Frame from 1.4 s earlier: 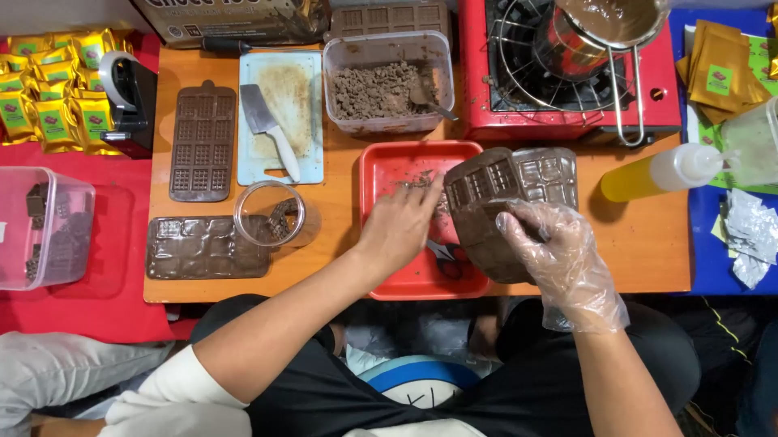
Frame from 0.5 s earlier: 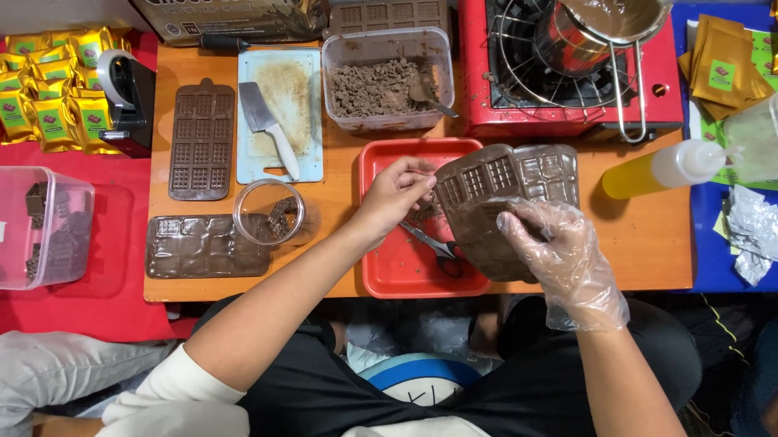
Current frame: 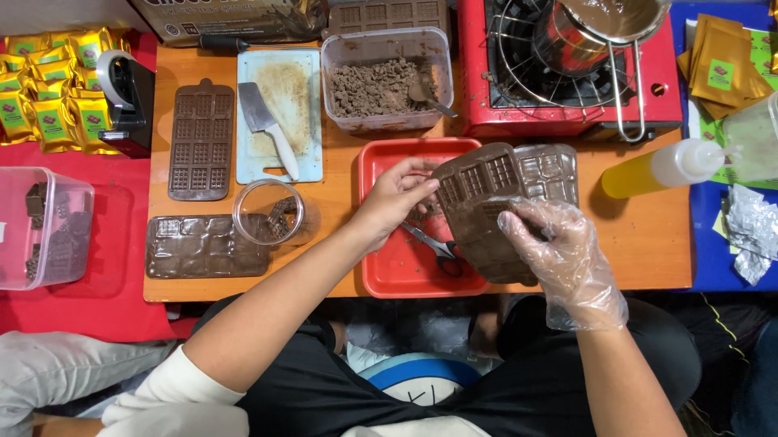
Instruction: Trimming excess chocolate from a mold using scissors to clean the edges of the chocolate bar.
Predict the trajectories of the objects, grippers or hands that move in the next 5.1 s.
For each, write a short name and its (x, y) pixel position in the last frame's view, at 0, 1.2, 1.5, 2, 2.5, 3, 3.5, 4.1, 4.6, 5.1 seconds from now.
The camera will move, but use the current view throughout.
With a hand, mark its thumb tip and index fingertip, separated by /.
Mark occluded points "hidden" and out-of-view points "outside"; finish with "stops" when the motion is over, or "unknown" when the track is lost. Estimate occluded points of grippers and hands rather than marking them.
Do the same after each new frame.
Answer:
brown silicone chocolate mold: (489, 211) (532, 213) (546, 218) (539, 216) stops
black-handled scissors: (440, 249) (440, 249) (440, 249) (440, 249) (440, 249) (440, 249) (433, 246) (433, 243) (448, 230) (455, 218)
small chocolate bar: hidden hidden hidden hidden (467, 205) (453, 210) (440, 195) (423, 180) (402, 193) (422, 207)
left hand: (437, 183)/(436, 164) (420, 202)/(417, 184) (421, 196)/(408, 189) (425, 215)/(404, 211) (420, 198)/(419, 190) (440, 217)/(442, 209) (430, 200)/(440, 172) (422, 182)/(413, 164) (413, 197)/(408, 187) (439, 218)/(433, 205)
right hand: (498, 216)/(507, 211) (541, 204)/(541, 200) (565, 191)/(560, 184) (564, 192)/(566, 190) (481, 209)/(474, 203) (470, 203)/(467, 197) (444, 262)/(448, 248) (449, 266)/(449, 247) (468, 260)/(460, 237) (466, 255)/(469, 209)

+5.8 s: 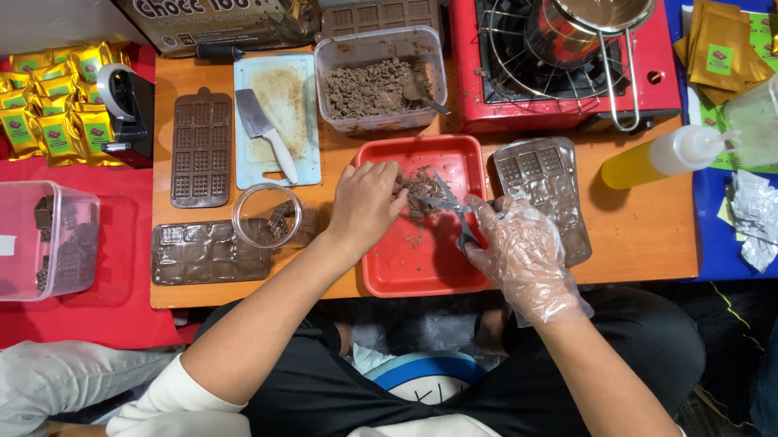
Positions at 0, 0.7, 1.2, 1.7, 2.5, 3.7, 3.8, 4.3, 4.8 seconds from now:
black-handled scissors: (458, 210) (444, 228) (443, 228) (443, 227) (461, 212) (463, 208) (466, 208) (438, 229) (440, 225)
small chocolate bar: (400, 187) (416, 181) (416, 186) (419, 187) (424, 200) (432, 219) (433, 221) (414, 179) (417, 185)
left hand: (402, 196)/(398, 185) (411, 186)/(405, 178) (413, 188)/(407, 179) (416, 191)/(408, 179) (423, 204)/(421, 191) (431, 225)/(433, 202) (427, 227)/(431, 210) (411, 183)/(407, 175) (414, 188)/(409, 181)
right hand: (470, 251)/(471, 201) (433, 250)/(431, 243) (428, 252)/(432, 245) (427, 252)/(431, 243) (445, 228)/(437, 215) (441, 223)/(447, 221) (443, 221)/(448, 218) (417, 245)/(424, 247) (424, 246)/(428, 245)

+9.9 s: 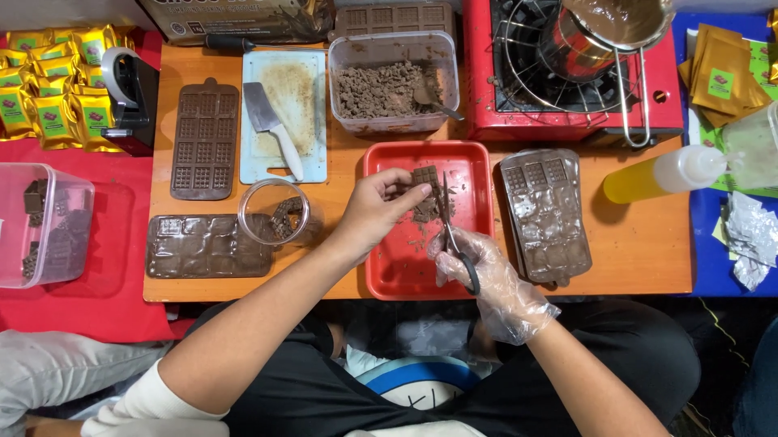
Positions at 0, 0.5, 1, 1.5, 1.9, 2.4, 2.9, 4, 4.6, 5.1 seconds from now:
right hand: (432, 257)/(432, 253) (435, 257)/(435, 252) (432, 257)/(435, 252) (432, 255)/(437, 250) (440, 245)/(445, 246) (441, 252)/(435, 248) (437, 256)/(435, 251) (442, 245)/(446, 244) (433, 256)/(434, 249) (434, 258)/(437, 254)

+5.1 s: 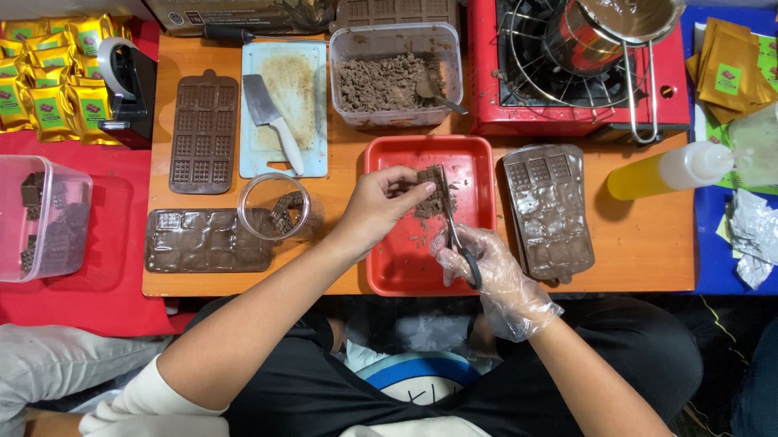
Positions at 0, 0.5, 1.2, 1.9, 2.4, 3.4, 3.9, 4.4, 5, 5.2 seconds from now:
right hand: (436, 254)/(438, 251) (431, 252)/(437, 249) (444, 245)/(443, 241) (438, 251)/(438, 248) (438, 252)/(440, 249) (442, 240)/(446, 240) (441, 242)/(446, 241) (433, 247)/(433, 239) (432, 253)/(434, 253) (432, 254)/(434, 252)

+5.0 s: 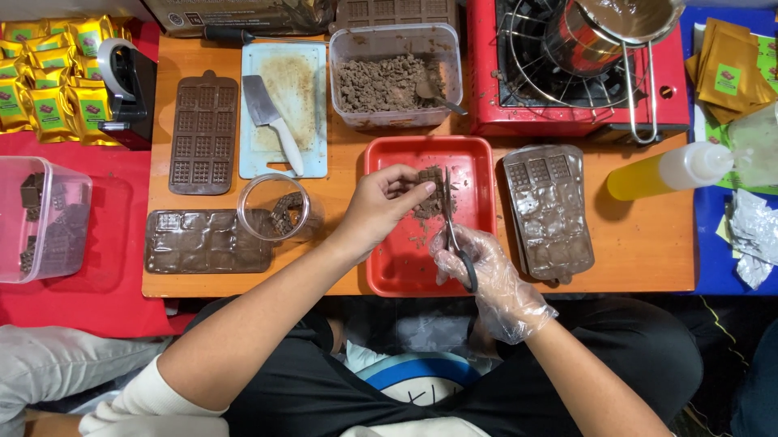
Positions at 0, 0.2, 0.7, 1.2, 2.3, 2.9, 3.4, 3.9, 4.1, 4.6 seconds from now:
black-handled scissors: (450, 232) (451, 231) (451, 231) (460, 220) (454, 220) (456, 208) (460, 208) (460, 207) (460, 207) (464, 199)
small chocolate bar: (429, 180) (430, 181) (430, 181) (428, 170) (434, 158) (435, 155) (437, 158) (438, 159) (436, 159) (423, 153)
left hand: (432, 188)/(428, 179) (434, 188)/(428, 180) (434, 190)/(430, 183) (430, 177)/(428, 167) (430, 162)/(429, 150) (432, 161)/(431, 155) (436, 162)/(431, 151) (434, 164)/(429, 154) (431, 163)/(429, 154) (427, 157)/(420, 146)
right hand: (432, 254)/(434, 254) (432, 255)/(434, 253) (430, 255)/(435, 251) (442, 230)/(446, 238) (421, 249)/(418, 239) (434, 230)/(432, 226) (437, 236)/(441, 233) (428, 232)/(440, 230) (430, 232)/(442, 229) (442, 223)/(450, 222)

